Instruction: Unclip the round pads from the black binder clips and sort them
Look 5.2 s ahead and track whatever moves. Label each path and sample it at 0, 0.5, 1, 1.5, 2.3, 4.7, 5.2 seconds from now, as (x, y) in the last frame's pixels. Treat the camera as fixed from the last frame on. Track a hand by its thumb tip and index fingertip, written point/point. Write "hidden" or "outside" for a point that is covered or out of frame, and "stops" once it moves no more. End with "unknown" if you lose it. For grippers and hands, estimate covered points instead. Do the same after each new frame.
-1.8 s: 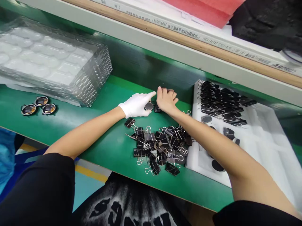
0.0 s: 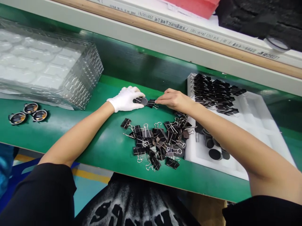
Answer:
round dark pad on ring base: (144, 101) (141, 101) (147, 100) (148, 100) (148, 96) hidden hidden
black binder clip: (138, 100) (136, 102) (140, 99) (142, 99) (145, 98) hidden hidden
black binder clip: (151, 104) (146, 104) (155, 103) (153, 105) (151, 96) hidden hidden
black ring with orange center: (40, 116) (40, 116) (40, 116) (40, 116) (40, 116) (40, 116) (61, 123)
left hand: (143, 105)/(144, 98) (142, 106)/(143, 98) (144, 104)/(146, 97) (145, 104)/(146, 96) (148, 93)/(145, 95) (76, 113)/(75, 112) (71, 126)/(63, 116)
right hand: (161, 100)/(154, 105) (141, 82)/(143, 79) (156, 82)/(152, 83) (155, 83)/(152, 85) (153, 90)/(152, 90) unknown

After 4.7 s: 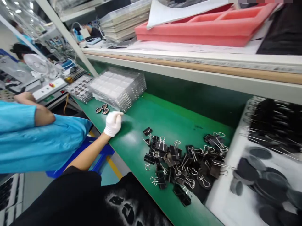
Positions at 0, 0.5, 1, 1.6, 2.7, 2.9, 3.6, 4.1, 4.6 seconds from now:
black ring with orange center: (106, 111) (113, 117) (150, 113) (179, 122) (183, 123) (181, 123) (177, 121) (179, 125) hidden
black binder clip: hidden hidden hidden hidden (184, 145) (187, 137) (188, 126) (187, 126) (184, 121)
left hand: (120, 112)/(120, 112) (116, 120)/(115, 113) (151, 117)/(151, 112) (179, 126)/(186, 113) (183, 126)/(182, 117) (181, 126)/(180, 118) (177, 124)/(176, 116) (179, 127)/(179, 120) (182, 127)/(175, 117)

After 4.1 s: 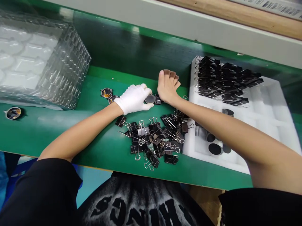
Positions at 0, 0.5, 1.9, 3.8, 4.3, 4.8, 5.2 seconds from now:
black ring with orange center: (113, 99) (113, 99) (113, 99) (113, 99) (113, 99) (124, 96) (142, 98)
round dark pad: (150, 99) (152, 100) (147, 96) outside (292, 91) hidden hidden
black binder clip: (158, 100) (156, 97) (141, 95) (296, 82) (285, 85) hidden hidden
left hand: (151, 104)/(147, 95) (154, 103)/(143, 93) (146, 101)/(142, 92) unknown
right hand: (161, 74)/(160, 71) (163, 71)/(162, 77) (156, 70)/(157, 72) (259, 84)/(267, 79) unknown

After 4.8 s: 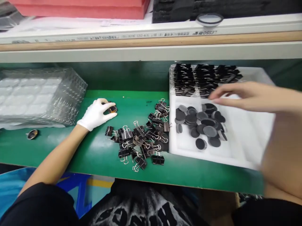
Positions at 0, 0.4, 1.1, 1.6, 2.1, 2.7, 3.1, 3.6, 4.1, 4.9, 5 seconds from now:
black ring with orange center: (112, 109) (128, 108) (139, 108) (138, 107) (137, 107) (135, 108) (136, 108) hidden hidden hidden hidden
round dark pad: hidden (183, 107) (139, 106) (138, 105) (137, 105) (135, 106) (136, 106) (139, 107) (137, 106) (133, 103) (132, 104)
black binder clip: hidden hidden hidden hidden (147, 106) (143, 106) (143, 106) (144, 106) (135, 101) (125, 103) (124, 104)
left hand: (115, 113)/(113, 105) (131, 113)/(126, 105) (140, 111)/(138, 101) (139, 110)/(138, 102) (139, 109)/(136, 102) (135, 109)/(136, 96) (135, 110)/(136, 96) (139, 111)/(139, 97) (139, 111)/(134, 94) (129, 108)/(127, 101) (128, 108)/(125, 101)
right hand: (206, 103)/(202, 103) (185, 110)/(183, 105) (142, 109)/(140, 104) (150, 106)/(156, 110) (146, 101)/(152, 105) (138, 82)/(143, 81) (140, 84)/(144, 82) (144, 82)/(148, 85) (136, 87)/(143, 90) (147, 102)/(148, 103) (146, 103)/(148, 103)

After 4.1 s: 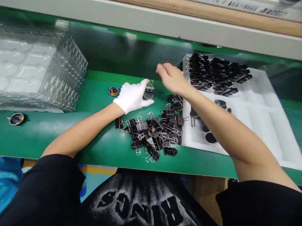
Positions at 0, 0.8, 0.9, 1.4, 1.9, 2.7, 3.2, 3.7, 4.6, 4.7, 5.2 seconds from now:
round dark pad: (148, 95) (143, 91) (142, 92) (143, 95) (148, 96) (163, 84) (258, 78) (257, 82) (256, 82) (259, 82) hidden
black binder clip: (150, 89) (137, 90) (136, 91) (138, 95) (143, 97) (155, 84) (250, 76) (251, 79) (248, 80) (250, 79) (248, 81)
black binder clip: hidden (154, 94) (153, 96) (153, 97) (154, 96) (170, 84) (266, 78) hidden hidden hidden hidden
left hand: (150, 100)/(146, 81) (139, 96)/(135, 88) (138, 97)/(134, 88) (140, 100)/(134, 93) (147, 102)/(142, 93) (136, 71)/(141, 89) (139, 72)/(141, 82) (142, 74)/(140, 83) (146, 76)/(142, 84) (145, 77)/(142, 85) (116, 100)/(100, 80)
right hand: (154, 73)/(157, 77) (161, 92)/(161, 92) (159, 92)/(161, 93) (147, 73)/(149, 76) (154, 73)/(153, 75) (166, 86)/(163, 82) (262, 76)/(255, 75) (252, 81)/(251, 74) (247, 80)/(247, 75) (248, 81)/(252, 72) (261, 82)/(273, 68)

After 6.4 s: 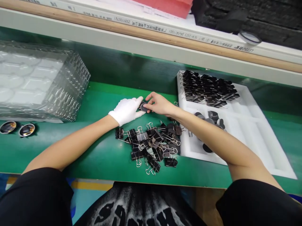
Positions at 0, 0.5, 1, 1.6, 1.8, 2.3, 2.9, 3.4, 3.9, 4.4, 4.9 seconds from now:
round dark pad: (144, 105) (140, 105) (139, 104) (138, 105) (137, 105) (140, 106) (140, 106) (144, 109) (145, 106) (148, 105) (150, 104)
black binder clip: hidden hidden (174, 108) (148, 106) (149, 106) (148, 107) (146, 105) (139, 105) (138, 104) (142, 105) (145, 103)
black binder clip: hidden hidden hidden hidden (170, 109) (170, 109) (170, 109) (159, 102) (155, 106) stops
left hand: (145, 111)/(140, 101) (144, 111)/(138, 99) (144, 114)/(138, 96) (140, 111)/(139, 100) (141, 111)/(138, 102) (144, 111)/(137, 103) (146, 111)/(137, 102) (139, 121)/(138, 97) (143, 111)/(139, 100) (147, 111)/(144, 101) (149, 110)/(148, 99)
right hand: (143, 105)/(145, 101) (140, 102)/(147, 97) (174, 113)/(173, 104) (150, 105)/(147, 99) (144, 93)/(146, 88) (146, 86)/(146, 84) (152, 82)/(152, 82) (158, 100)/(164, 105) (153, 82)/(158, 86) (156, 88)/(156, 87) (155, 86)/(155, 86)

